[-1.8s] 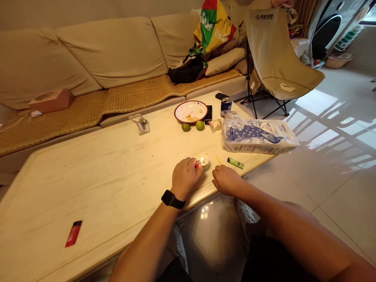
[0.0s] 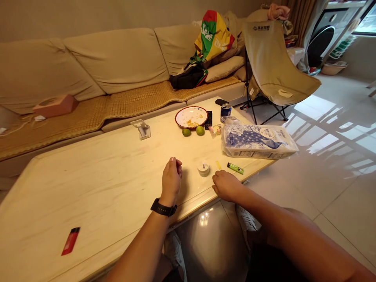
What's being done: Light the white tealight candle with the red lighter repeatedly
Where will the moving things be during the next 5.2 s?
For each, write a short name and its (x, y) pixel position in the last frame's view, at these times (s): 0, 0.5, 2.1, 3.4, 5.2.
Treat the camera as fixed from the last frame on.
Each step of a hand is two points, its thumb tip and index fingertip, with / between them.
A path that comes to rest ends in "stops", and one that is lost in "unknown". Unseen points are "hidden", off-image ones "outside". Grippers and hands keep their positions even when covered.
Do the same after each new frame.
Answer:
red lighter: hidden (187, 168) (175, 163) (179, 162) (180, 164)

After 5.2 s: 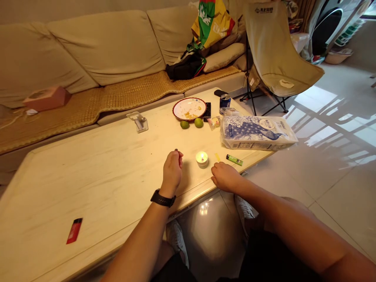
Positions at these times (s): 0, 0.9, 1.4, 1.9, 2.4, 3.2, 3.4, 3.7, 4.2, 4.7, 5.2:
red lighter: (179, 156) (180, 155) (180, 154) (182, 154) (183, 155) (191, 160) (191, 160) (181, 161) (182, 161) (195, 161) (196, 162)

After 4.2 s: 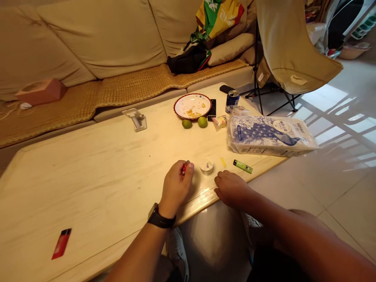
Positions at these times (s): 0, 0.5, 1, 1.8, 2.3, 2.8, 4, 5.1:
red lighter: (184, 168) (200, 168) (201, 168) (173, 162) (172, 162) (175, 161) (199, 168) (167, 164)
left hand: (192, 164)/(190, 173) (205, 168)/(201, 172) (202, 169)/(200, 172) (167, 157)/(179, 164) (166, 158)/(177, 165) (172, 158)/(180, 166) (202, 170)/(200, 173) (160, 155)/(171, 163)

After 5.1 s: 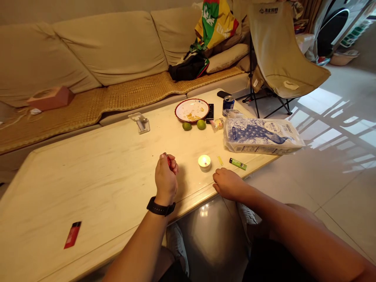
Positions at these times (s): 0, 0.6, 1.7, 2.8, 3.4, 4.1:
red lighter: (169, 161) (169, 161) (192, 165) (176, 155) (171, 159) (176, 158)
left hand: (163, 153)/(173, 160) (164, 153)/(174, 160) (197, 166)/(193, 171) (177, 155)/(182, 161) (165, 152)/(175, 160) (173, 154)/(181, 162)

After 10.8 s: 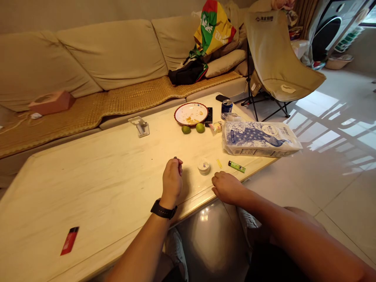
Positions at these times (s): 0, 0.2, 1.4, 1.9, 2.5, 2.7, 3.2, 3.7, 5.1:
red lighter: (177, 161) (181, 161) (194, 167) (196, 170) (197, 169) (197, 169) (198, 169) (197, 169) (175, 158)
left hand: (175, 160)/(182, 165) (181, 161)/(185, 166) (199, 167)/(196, 170) (198, 171)/(196, 175) (199, 169)/(197, 174) (199, 169)/(197, 173) (200, 169)/(197, 172) (200, 169)/(197, 173) (173, 158)/(180, 164)

